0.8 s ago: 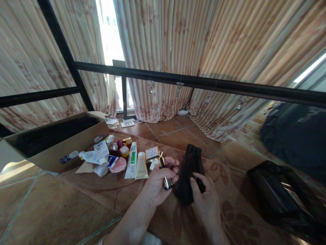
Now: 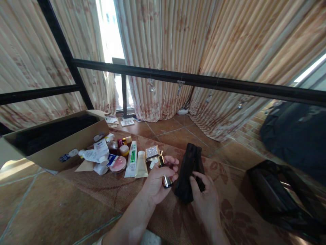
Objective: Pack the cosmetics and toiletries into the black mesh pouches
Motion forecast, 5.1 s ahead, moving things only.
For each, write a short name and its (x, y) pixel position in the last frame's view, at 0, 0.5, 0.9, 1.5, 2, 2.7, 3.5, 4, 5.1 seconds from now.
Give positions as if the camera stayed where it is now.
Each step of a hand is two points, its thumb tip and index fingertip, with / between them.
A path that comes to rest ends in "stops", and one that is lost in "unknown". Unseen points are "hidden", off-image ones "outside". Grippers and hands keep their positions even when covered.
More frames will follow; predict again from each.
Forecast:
small dark bottle with gold cap: (165, 174) (165, 175) (165, 175) (164, 174) (157, 171) (151, 171) (162, 172) (163, 175) (164, 176)
left hand: (176, 174)/(172, 163) (176, 174)/(172, 163) (175, 174)/(171, 163) (175, 173)/(171, 163) (165, 170)/(163, 155) (157, 173)/(157, 147) (169, 176)/(170, 161) (172, 172)/(170, 166) (165, 161)/(170, 164)

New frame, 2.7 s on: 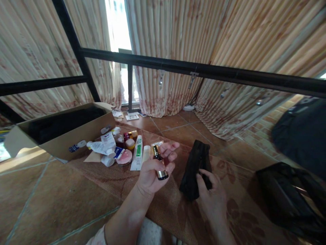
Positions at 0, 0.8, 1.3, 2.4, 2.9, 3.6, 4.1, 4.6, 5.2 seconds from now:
small dark bottle with gold cap: (160, 166) (170, 168) (170, 171) (171, 171) (175, 175) (176, 169) (177, 168) stops
left hand: (166, 168)/(166, 142) (177, 172)/(179, 157) (180, 168)/(178, 162) (172, 156)/(178, 160) (184, 159)/(183, 162) (185, 159)/(184, 162) unknown

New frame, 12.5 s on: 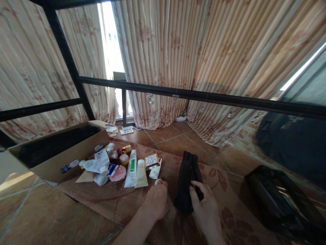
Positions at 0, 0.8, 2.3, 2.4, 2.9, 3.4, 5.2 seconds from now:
left hand: (162, 200)/(167, 194) (162, 199)/(167, 193) (161, 201)/(167, 194) (162, 201)/(167, 194) (162, 201)/(167, 195) (162, 202)/(167, 194) (168, 185)/(165, 177)

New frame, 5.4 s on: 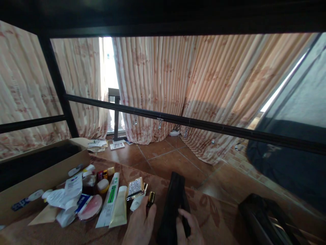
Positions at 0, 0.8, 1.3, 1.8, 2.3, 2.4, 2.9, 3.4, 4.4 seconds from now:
small dark bottle with gold cap: (150, 202) (148, 204) (150, 204) (150, 206) (147, 213) (147, 215) (147, 212) stops
small black mesh pouch: (175, 208) (174, 211) (173, 212) (174, 212) (174, 215) (173, 216) (172, 216) (172, 214) (169, 213)
left hand: (152, 206)/(152, 198) (155, 204)/(154, 202) (158, 204)/(154, 195) (158, 203)/(155, 196) (150, 201)/(156, 204) (146, 199)/(156, 201) (144, 197)/(155, 202) (149, 199)/(155, 204) (146, 197)/(155, 200)
right hand: (180, 216)/(179, 212) (180, 219)/(178, 214) (179, 218)/(179, 214) (179, 219)/(178, 213) (183, 228)/(180, 216) (181, 228)/(178, 217) (179, 223)/(177, 217) stops

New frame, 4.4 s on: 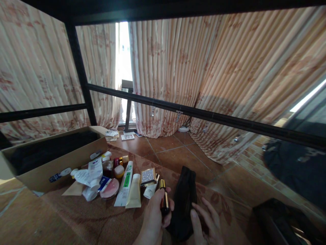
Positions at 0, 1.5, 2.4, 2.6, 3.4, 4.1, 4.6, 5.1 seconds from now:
small dark bottle with gold cap: (165, 199) (163, 196) (169, 196) (169, 196) (172, 197) (169, 194) (168, 194) (166, 192)
small black mesh pouch: (183, 203) (183, 204) (186, 207) (186, 208) (186, 208) (182, 208) stops
left hand: (162, 185)/(169, 189) (164, 192)/(168, 196) (174, 197)/(171, 186) (177, 199)/(173, 189) (178, 201)/(177, 193) (177, 201)/(174, 189) (171, 194)/(171, 188) (170, 194)/(169, 188)
right hand: (193, 212)/(192, 207) (190, 211)/(191, 206) (196, 214)/(193, 210) (200, 213)/(196, 208) (198, 208)/(197, 201) (194, 208)/(193, 201) (192, 210)/(193, 201) (191, 210)/(190, 202)

